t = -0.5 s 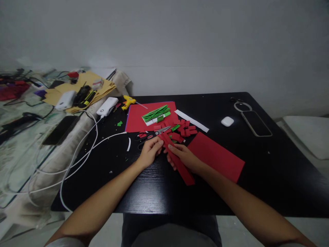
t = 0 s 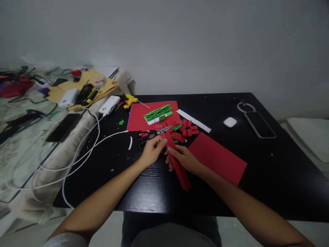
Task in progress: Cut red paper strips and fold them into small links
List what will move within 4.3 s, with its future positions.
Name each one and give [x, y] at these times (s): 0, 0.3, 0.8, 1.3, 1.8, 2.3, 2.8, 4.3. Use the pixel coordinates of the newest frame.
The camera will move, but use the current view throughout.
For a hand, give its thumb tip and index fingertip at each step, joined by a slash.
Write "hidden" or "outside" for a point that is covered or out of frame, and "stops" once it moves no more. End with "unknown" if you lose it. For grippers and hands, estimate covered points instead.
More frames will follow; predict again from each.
long red paper strip: [176, 161] [176, 163] [174, 170] [172, 178] [173, 178] [172, 178] [171, 177] [182, 180]
left hand: [167, 140]/[163, 148] [168, 140]/[164, 147] [171, 145]/[165, 150] [173, 150]/[169, 155] [173, 150]/[169, 156] [173, 150]/[169, 155] [173, 150]/[168, 155] [170, 150]/[170, 148]
right hand: [168, 147]/[166, 154] [168, 148]/[165, 155] [171, 145]/[170, 148] [171, 146]/[172, 149] [171, 146]/[173, 149] [171, 146]/[172, 148] [171, 145]/[172, 147] [170, 150]/[170, 151]

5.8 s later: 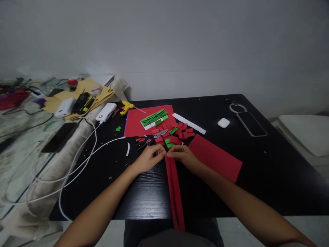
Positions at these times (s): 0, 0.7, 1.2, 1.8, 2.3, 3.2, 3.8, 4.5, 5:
long red paper strip: [174, 189] [176, 179] [180, 173] [181, 168] [181, 168] [171, 158] [166, 151] [162, 148] [158, 143]
left hand: [166, 152]/[165, 156] [164, 148]/[163, 153] [163, 146]/[162, 151] [165, 145]/[162, 151] [165, 145]/[163, 149] [162, 142]/[158, 148] [168, 149]/[164, 155] [166, 147]/[162, 155] [167, 146]/[163, 153]

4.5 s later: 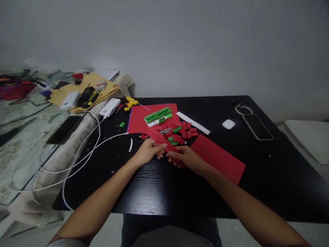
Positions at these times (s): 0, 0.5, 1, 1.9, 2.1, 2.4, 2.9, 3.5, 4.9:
long red paper strip: [166, 146] [161, 141] [158, 137] [158, 137] [157, 138] [156, 144] [165, 164] [163, 161] [157, 169]
left hand: [169, 145]/[164, 152] [170, 144]/[165, 151] [167, 142]/[163, 147] [171, 146]/[167, 152] [171, 147]/[169, 152] [166, 154]/[168, 143] [171, 146]/[174, 152] [172, 146]/[173, 159] [175, 151]/[172, 155]
right hand: [167, 152]/[167, 157] [168, 150]/[166, 155] [168, 150]/[166, 155] [167, 158]/[169, 144] [170, 153]/[170, 144] [174, 147]/[173, 146] [174, 146]/[176, 147] [172, 149]/[174, 146] [174, 144]/[173, 149]

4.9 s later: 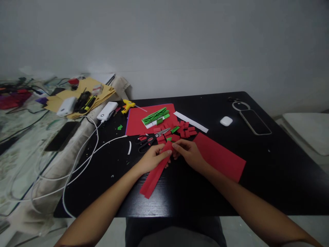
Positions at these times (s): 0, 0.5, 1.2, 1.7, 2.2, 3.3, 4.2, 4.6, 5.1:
long red paper strip: [156, 170] [153, 170] [151, 174] [151, 174] [151, 174] [149, 173] [153, 178] [154, 176] [154, 174]
right hand: [172, 144]/[172, 149] [171, 147]/[173, 149] [170, 152]/[170, 148] [170, 152]/[170, 148] [170, 152]/[170, 149] [169, 152]/[169, 150] [169, 151]/[171, 154] [171, 148]/[173, 151] [170, 148]/[171, 151]

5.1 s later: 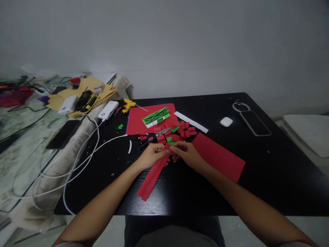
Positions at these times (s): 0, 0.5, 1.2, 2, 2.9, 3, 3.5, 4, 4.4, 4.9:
long red paper strip: [154, 173] [161, 160] [160, 160] [159, 160] [159, 161] [159, 160] [159, 161] [159, 161] [159, 161] [163, 156]
right hand: [170, 147]/[171, 151] [175, 140]/[175, 145] [171, 146]/[173, 150] [170, 147]/[172, 150] [170, 147]/[172, 151] [169, 148]/[173, 151] [169, 149]/[172, 153] [172, 146]/[177, 150] [178, 139]/[181, 144] [172, 145]/[174, 146]

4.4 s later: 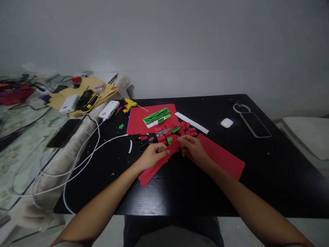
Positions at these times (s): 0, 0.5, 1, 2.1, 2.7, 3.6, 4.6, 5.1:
long red paper strip: [159, 161] [163, 156] [164, 157] [171, 149] [170, 148] [171, 147] [170, 151] [170, 150]
right hand: [178, 140]/[181, 144] [173, 145]/[174, 147] [172, 146]/[173, 148] [171, 146]/[172, 150] [171, 146]/[173, 150] [171, 146]/[172, 150] [169, 148]/[170, 151] [173, 145]/[177, 149]

